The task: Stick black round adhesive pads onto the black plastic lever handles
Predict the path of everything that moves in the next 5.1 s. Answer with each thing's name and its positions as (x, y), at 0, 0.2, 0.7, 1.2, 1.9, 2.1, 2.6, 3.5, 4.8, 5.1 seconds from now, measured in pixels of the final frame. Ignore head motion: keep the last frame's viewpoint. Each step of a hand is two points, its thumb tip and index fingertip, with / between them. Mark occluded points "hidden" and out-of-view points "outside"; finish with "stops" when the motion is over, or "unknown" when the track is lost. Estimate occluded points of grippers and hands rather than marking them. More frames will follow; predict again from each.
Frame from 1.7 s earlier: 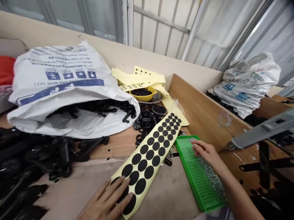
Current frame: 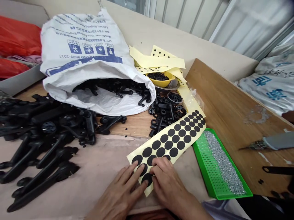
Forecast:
black plastic lever handle: (44, 185) (44, 185) (44, 185) (44, 185) (98, 154) (108, 152) (140, 167) (140, 169) stops
black round adhesive pad: (147, 180) (147, 180) (145, 182) (146, 191) (143, 181) (146, 177) (153, 165) (152, 167) (151, 169) (148, 168)
left hand: (135, 189)/(148, 182) (138, 190)/(149, 182) (137, 189)/(148, 181) (72, 192)/(80, 174) (101, 157)/(106, 143) (113, 152)/(119, 141) (144, 170)/(150, 155) (145, 173)/(153, 157) (150, 167)/(153, 165) (148, 169)/(149, 165)
right hand: (157, 176)/(150, 178) (158, 176)/(151, 177) (154, 178)/(151, 184) (156, 187)/(155, 193) (153, 177)/(156, 180) (155, 173)/(158, 176) (160, 166)/(164, 167) (158, 167)/(162, 168) (156, 168)/(160, 170) (155, 168)/(157, 172)

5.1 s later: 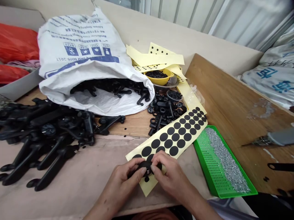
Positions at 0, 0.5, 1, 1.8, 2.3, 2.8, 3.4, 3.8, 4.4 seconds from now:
black plastic lever handle: (136, 170) (127, 187) hidden hidden hidden hidden hidden hidden hidden
black plastic lever handle: hidden hidden hidden hidden hidden (113, 133) (117, 158) (130, 165) (134, 170)
black round adhesive pad: (146, 167) (136, 179) hidden hidden hidden hidden hidden hidden hidden
black round adhesive pad: (140, 170) (140, 170) (140, 170) (139, 171) (140, 176) (143, 174) (148, 170) (149, 163) (146, 164)
left hand: (146, 168)/(147, 165) (138, 182)/(139, 170) unknown
right hand: (154, 167)/(155, 172) (141, 182)/(133, 177) (149, 165)/(144, 168) (148, 167)/(145, 173) (148, 177)/(147, 179) unknown

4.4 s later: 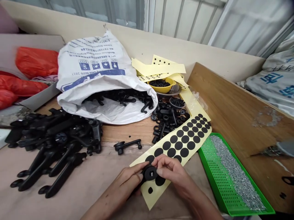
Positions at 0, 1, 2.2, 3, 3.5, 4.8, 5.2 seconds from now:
black plastic lever handle: (128, 145) (128, 145) (128, 145) (128, 145) (128, 145) (139, 174) (139, 175)
black round adhesive pad: (139, 169) (139, 169) (139, 169) (137, 172) (136, 181) (148, 171) (147, 172)
left hand: (146, 172)/(153, 164) (148, 175)/(152, 169) (121, 202)/(131, 187) (132, 181)/(140, 173) (125, 163)/(132, 155) (143, 172)/(147, 166) (140, 175)/(147, 165)
right hand: (157, 172)/(161, 174) (156, 174)/(159, 174) (149, 169)/(144, 170) (145, 170)/(143, 175) (147, 178)/(145, 181) (154, 170)/(158, 172) (154, 170)/(158, 173)

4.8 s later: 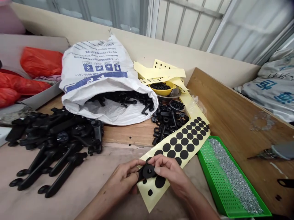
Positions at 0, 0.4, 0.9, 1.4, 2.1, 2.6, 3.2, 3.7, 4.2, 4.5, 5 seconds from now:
black plastic lever handle: (140, 174) (139, 176) (140, 176) (140, 178) (140, 177) (139, 179) (128, 192) hidden hidden hidden hidden
black round adhesive pad: (149, 171) (149, 172) (149, 173) (148, 174) (148, 174) (147, 176) (138, 187) hidden hidden hidden hidden
left hand: (144, 172)/(147, 167) (141, 175)/(148, 166) (141, 177)/(147, 166) (140, 178)/(148, 168) (143, 175)/(146, 168) (146, 175)/(148, 172) (135, 193)/(138, 180) (107, 219)/(122, 206) (149, 178)/(149, 165) stops
right hand: (155, 170)/(159, 173) (155, 170)/(158, 173) (155, 173)/(159, 176) (155, 173)/(158, 175) (153, 173)/(157, 176) (152, 176)/(155, 179) (141, 182)/(132, 181) (158, 162)/(155, 159) (158, 163)/(152, 161) (157, 163)/(152, 164) (156, 163)/(154, 167)

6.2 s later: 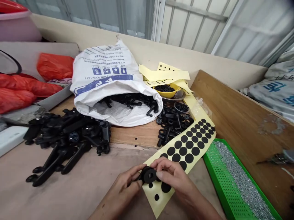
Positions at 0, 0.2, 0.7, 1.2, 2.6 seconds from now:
left hand: (144, 182)/(148, 167) (145, 182)/(150, 167) (147, 181)/(152, 167) (148, 178)/(152, 170) (149, 202)/(157, 192)
right hand: (157, 174)/(160, 176) (157, 175)/(161, 177) (157, 175)/(159, 177) (156, 176)/(158, 178) (167, 172)/(162, 173)

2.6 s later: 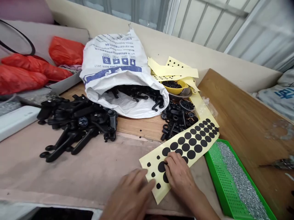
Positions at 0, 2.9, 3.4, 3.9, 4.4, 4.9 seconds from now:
black plastic lever handle: hidden (39, 114) (66, 113) (116, 143) (167, 168) (165, 170)
black round adhesive pad: (162, 167) hidden hidden hidden (178, 168) (176, 169)
pile of black lever handles: (79, 121) (108, 136) (102, 131) stops
left hand: (151, 188)/(159, 181) (104, 114)/(97, 111) (71, 112)/(69, 108) (124, 146)/(125, 133) (175, 168)/(174, 164) (171, 170)/(172, 164)

